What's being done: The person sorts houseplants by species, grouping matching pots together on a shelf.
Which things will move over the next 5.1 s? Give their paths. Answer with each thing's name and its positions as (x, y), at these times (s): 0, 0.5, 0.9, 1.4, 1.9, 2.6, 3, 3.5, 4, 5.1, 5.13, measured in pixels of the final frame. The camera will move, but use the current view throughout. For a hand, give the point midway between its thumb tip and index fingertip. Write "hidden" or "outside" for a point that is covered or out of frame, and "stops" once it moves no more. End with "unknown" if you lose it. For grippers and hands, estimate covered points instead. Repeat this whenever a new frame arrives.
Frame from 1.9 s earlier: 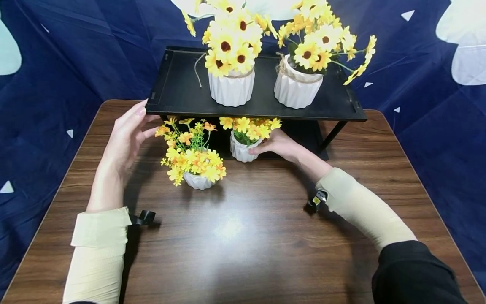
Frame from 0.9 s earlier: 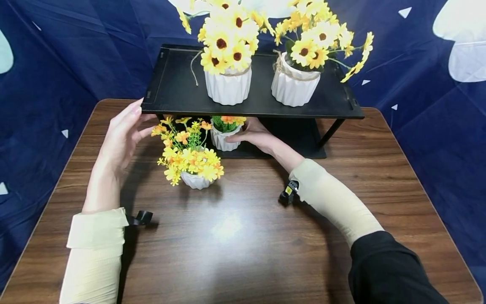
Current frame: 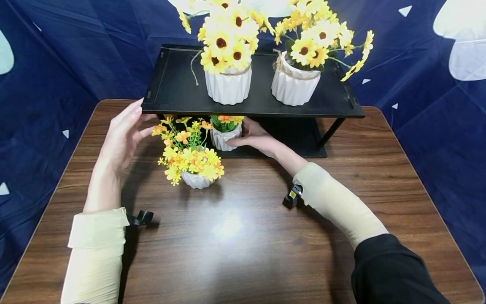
small white ribbed pot with bushy yellow-orange flowers: (193, 161) (193, 161) (193, 161) (193, 161) (193, 161) (193, 161) (192, 161) (192, 161) (195, 164) (226, 172) (229, 172)
right hand: (221, 129) (234, 134) (240, 139) (237, 150) (225, 158) (200, 165) (195, 166) (193, 165) (196, 164) (222, 174) (224, 174)

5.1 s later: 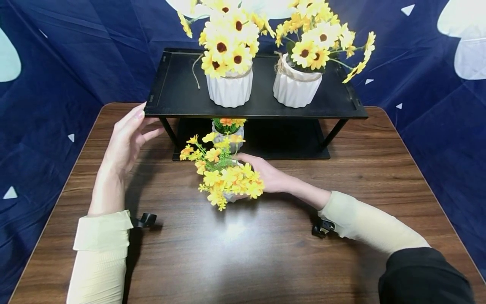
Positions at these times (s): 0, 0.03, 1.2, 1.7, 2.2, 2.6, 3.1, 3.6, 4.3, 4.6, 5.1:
small white ribbed pot with bushy yellow-orange flowers: (229, 174) (231, 174) (270, 163) (286, 161) (290, 150) (287, 141) (284, 136) stops
right hand: (225, 177) (226, 177) (268, 168) (285, 165) (286, 155) (284, 143) (281, 135) stops

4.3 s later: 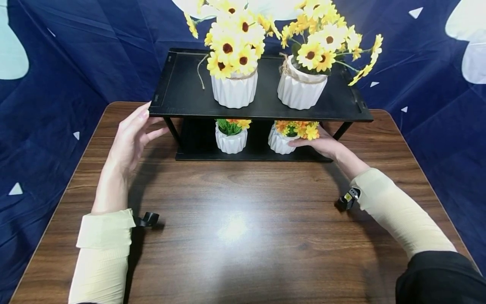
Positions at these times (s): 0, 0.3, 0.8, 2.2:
left hand: (146, 105) (146, 106) (147, 105) (151, 115)
right hand: (283, 134) (283, 135) (284, 135) (301, 138)

